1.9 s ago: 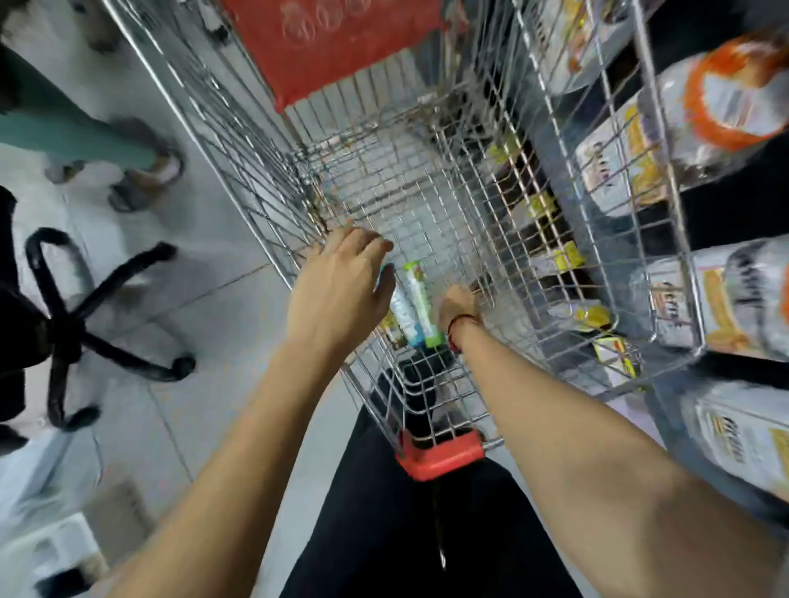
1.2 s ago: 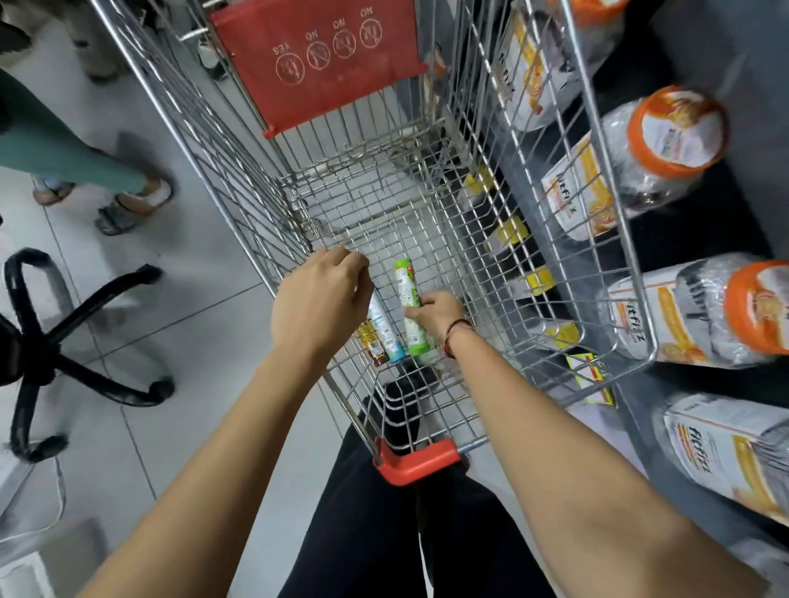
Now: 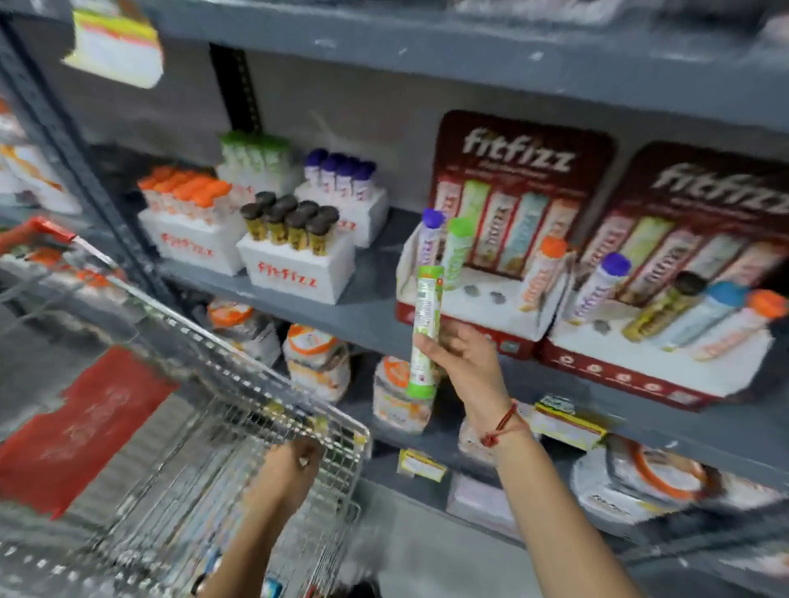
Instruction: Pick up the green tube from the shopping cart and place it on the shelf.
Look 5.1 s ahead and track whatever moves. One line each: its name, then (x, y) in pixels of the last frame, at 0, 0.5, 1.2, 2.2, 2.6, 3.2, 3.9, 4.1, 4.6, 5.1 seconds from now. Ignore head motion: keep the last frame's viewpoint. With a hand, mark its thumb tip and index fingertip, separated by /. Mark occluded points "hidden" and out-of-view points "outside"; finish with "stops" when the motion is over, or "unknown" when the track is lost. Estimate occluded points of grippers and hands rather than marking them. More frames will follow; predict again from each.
green fitfizz tube: (425, 332) (548, 310) (633, 301) (645, 312) (643, 335) (672, 302) (640, 292) (638, 292) stops
left hand: (315, 450)/(320, 455) (402, 437)/(402, 416) (497, 365)/(506, 348) (564, 379)/(584, 339) (562, 379)/(583, 341) (562, 377)/(583, 340) (560, 378)/(583, 342) (559, 378)/(584, 342) (558, 379)/(585, 342) (550, 379)/(572, 344)
right hand: (416, 339)/(419, 323) (527, 312)/(532, 304) (601, 302)/(623, 290) (619, 308)/(649, 295) (649, 324)/(634, 304) (643, 306)/(646, 310) (616, 293)/(635, 304) (615, 300)/(637, 301) (604, 308)/(621, 308) (610, 314)/(621, 318)

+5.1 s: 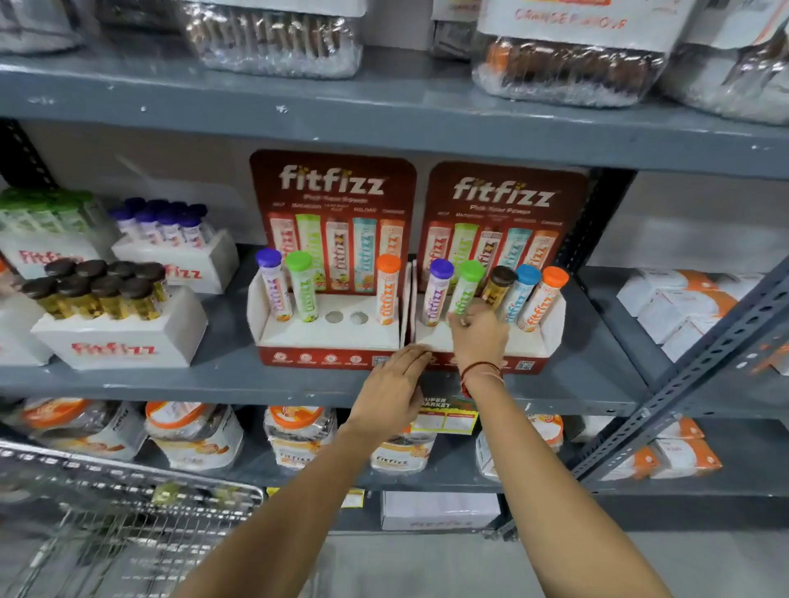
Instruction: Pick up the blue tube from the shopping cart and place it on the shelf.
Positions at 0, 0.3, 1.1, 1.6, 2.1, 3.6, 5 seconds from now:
blue fitfizz tube: hidden outside outside outside outside (377, 297) (357, 285)
left hand: (417, 383)/(429, 346) (297, 438)/(301, 407) outside outside outside (331, 378)/(330, 355) (328, 375)/(329, 335)
right hand: (452, 311)/(462, 312) (343, 354)/(348, 360) outside outside outside (368, 311)/(375, 289) (357, 309)/(369, 297)

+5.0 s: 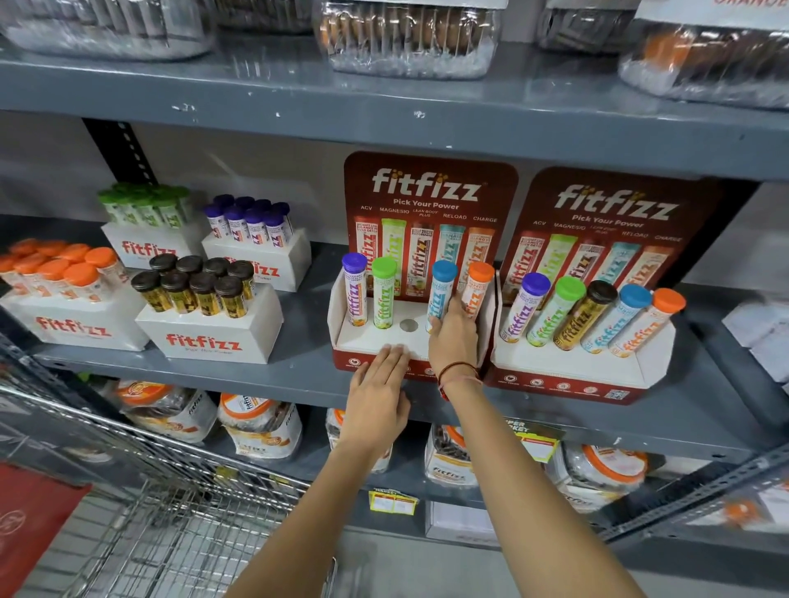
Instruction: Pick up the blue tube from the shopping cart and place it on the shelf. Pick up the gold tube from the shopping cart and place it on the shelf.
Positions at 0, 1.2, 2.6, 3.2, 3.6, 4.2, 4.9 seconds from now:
gold fitfizz tube: outside outside (233, 503) (427, 376) (429, 381) (425, 369) (424, 291)
left hand: (403, 386)/(406, 345) outside (197, 548)/(203, 510) (394, 415)/(387, 373) (399, 427)/(394, 377) (395, 428)/(394, 377) (392, 430)/(393, 377)
right hand: (436, 320)/(448, 308) outside (246, 515)/(250, 509) (432, 387)/(420, 372) (425, 392)/(418, 367) (413, 386)/(417, 356) (407, 316)/(422, 288)

